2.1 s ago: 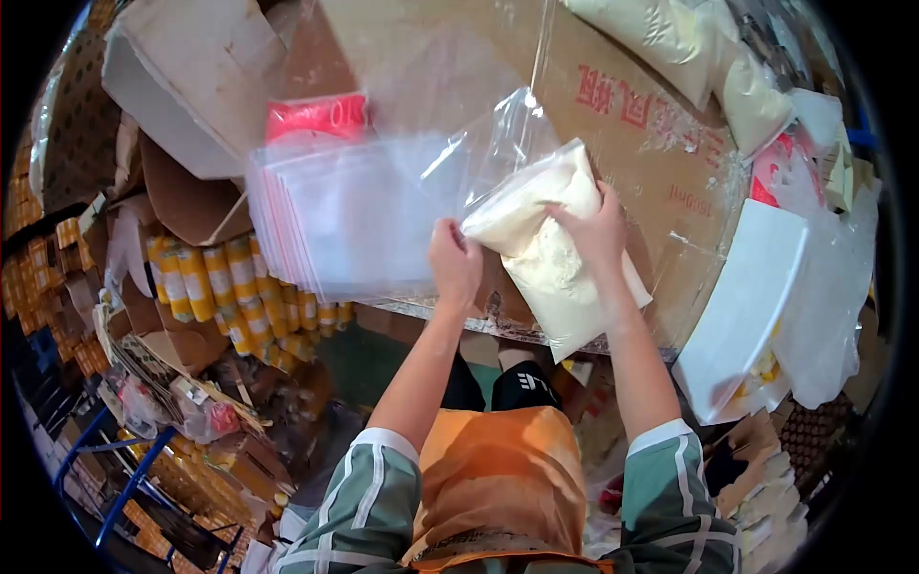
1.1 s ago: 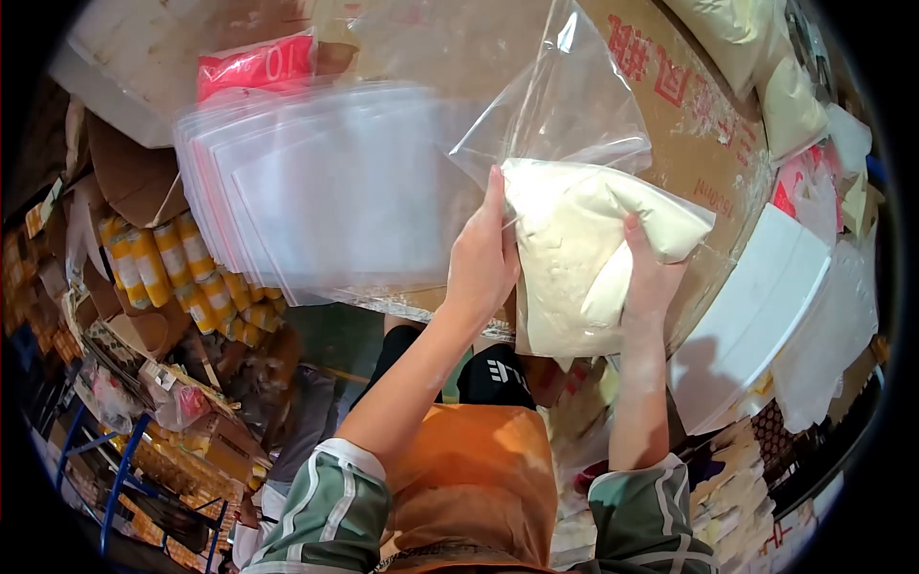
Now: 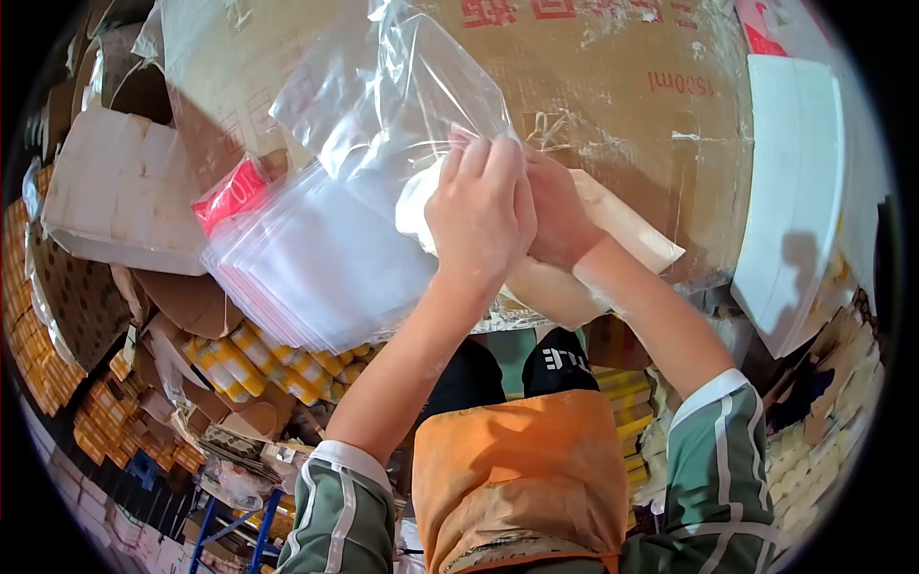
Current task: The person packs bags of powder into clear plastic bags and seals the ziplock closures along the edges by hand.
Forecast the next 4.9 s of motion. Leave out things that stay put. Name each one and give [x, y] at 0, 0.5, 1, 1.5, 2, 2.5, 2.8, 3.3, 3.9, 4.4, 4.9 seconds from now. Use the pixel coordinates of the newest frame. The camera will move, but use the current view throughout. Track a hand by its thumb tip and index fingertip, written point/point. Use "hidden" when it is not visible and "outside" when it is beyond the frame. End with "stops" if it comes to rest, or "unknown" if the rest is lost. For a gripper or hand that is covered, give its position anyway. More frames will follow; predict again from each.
bag of cream powder: [553, 265] [535, 235] [531, 233] [517, 225] [523, 224] [550, 230] [525, 190] [519, 186] [521, 210] [527, 204] [566, 248]
clear ziplock bag with red seal: [395, 108] [416, 102] [395, 123] [412, 121] [444, 117] [542, 98] [502, 97] [502, 118] [493, 134] [500, 140] [567, 254]
left hand: [516, 163]/[505, 168] [495, 215]/[497, 206] [505, 160]/[493, 162] [415, 230]/[407, 218] [477, 220]/[471, 205] [465, 261]/[466, 219] [478, 178]/[471, 155] [434, 148]/[451, 128] [443, 217]/[474, 197] [458, 192]/[482, 179] [492, 299]/[513, 312]
right hand: [486, 203]/[468, 162] [543, 185]/[528, 147] [511, 114]/[508, 108] [531, 137]/[541, 138] [532, 140]/[517, 136] [588, 155]/[568, 152] [581, 134]/[555, 132] [562, 165]/[539, 175] [584, 148]/[567, 144] [571, 141]/[564, 142] [635, 238]/[611, 236]

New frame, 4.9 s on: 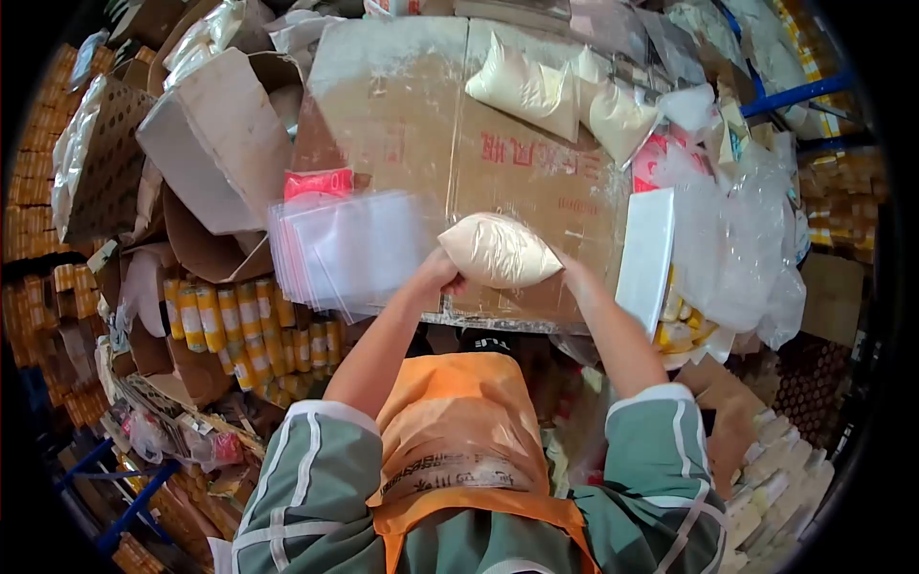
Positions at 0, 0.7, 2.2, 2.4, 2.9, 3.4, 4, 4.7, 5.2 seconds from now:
bag of cream powder: [498, 250] [496, 269] [517, 257] [522, 251] [507, 236] [506, 261] [505, 257] [501, 266] [485, 263]
clear ziplock bag with red seal: [498, 253] [496, 273] [517, 254] [522, 251] [506, 239] [506, 261] [505, 255] [501, 266] [489, 275]
left hand: [467, 255]/[473, 266] [462, 282]/[458, 302] [504, 234]/[500, 238] [481, 229]/[478, 231] [502, 254]/[483, 241] [446, 245]/[449, 240] [439, 263]/[440, 257] [446, 275]/[433, 272] [464, 295]/[463, 292]
right hand: [529, 258]/[519, 259] [523, 289]/[523, 278] [536, 256]/[538, 249] [567, 249]/[567, 247] [512, 257]/[520, 248] [564, 262]/[562, 256] [566, 265]/[566, 264] [555, 285]/[558, 281] [524, 301]/[520, 290]

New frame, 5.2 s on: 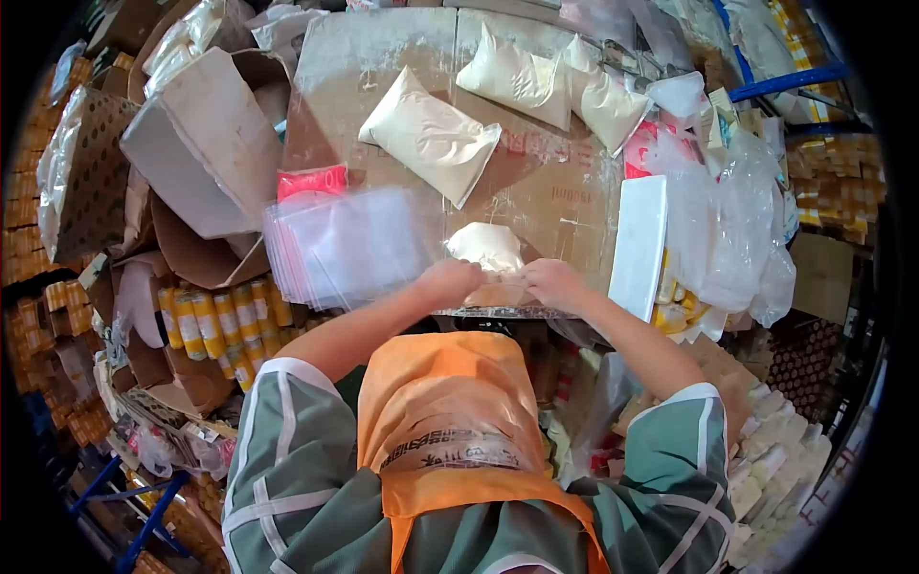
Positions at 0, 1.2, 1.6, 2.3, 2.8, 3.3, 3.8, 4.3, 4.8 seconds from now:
bag of cream powder: [487, 255] [495, 214] [499, 215] [505, 219] [509, 230] [513, 241] [512, 238] [509, 228] [509, 229]
clear ziplock bag with red seal: [491, 267] [499, 218] [499, 219] [505, 226] [506, 237] [510, 248] [512, 245] [504, 232] [508, 235]
left hand: [468, 287]/[466, 285] [485, 219]/[485, 212] [484, 227]/[478, 212] [490, 261]/[469, 262] [502, 245]/[485, 236] [507, 258]/[497, 247] [513, 250]/[507, 243] [521, 258]/[516, 247] [513, 238]/[509, 237]
right hand: [527, 291]/[522, 280] [520, 222]/[525, 216] [525, 231]/[526, 219] [534, 245]/[540, 249] [523, 232]/[527, 242] [541, 238]/[541, 239] [537, 254]/[548, 246] [528, 232]/[535, 233] [537, 230]/[536, 231]

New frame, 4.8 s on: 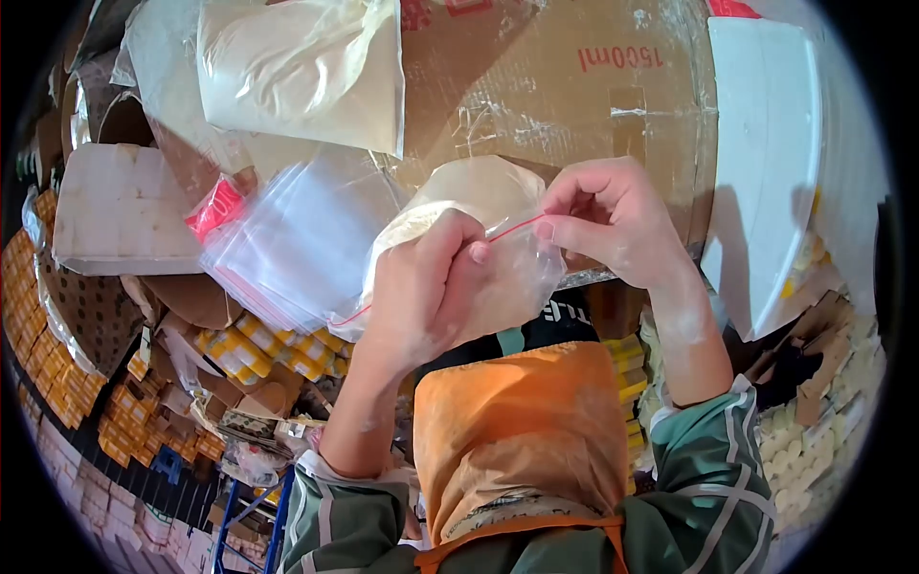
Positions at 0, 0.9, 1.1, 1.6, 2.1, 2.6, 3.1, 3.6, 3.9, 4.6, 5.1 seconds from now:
bag of cream powder: [467, 237] [469, 234] [464, 236] [458, 239] [446, 239] [445, 246] [441, 245] [407, 244] [399, 252] [403, 229] [390, 127]
clear ziplock bag with red seal: [467, 255] [469, 251] [464, 252] [458, 255] [446, 257] [445, 262] [445, 262] [410, 262] [402, 270] [401, 234] [379, 116]
left hand: [484, 251]/[476, 249] [505, 257]/[492, 252] [495, 255]/[484, 249] [486, 244]/[472, 243] [468, 290]/[460, 282] [462, 277]/[451, 268] [428, 288]/[417, 286] [404, 289]/[396, 284] [382, 303]/[375, 298] [431, 331]/[443, 304] [385, 165]/[341, 150]
right hand: [540, 224]/[541, 223] [523, 236]/[530, 229] [519, 237]/[525, 230] [513, 215]/[520, 221] [524, 251]/[533, 249] [489, 259]/[490, 249] [508, 248]/[516, 247] [457, 275]/[457, 270] [463, 292]/[475, 275] [458, 119]/[496, 115] [399, 163]/[386, 89]

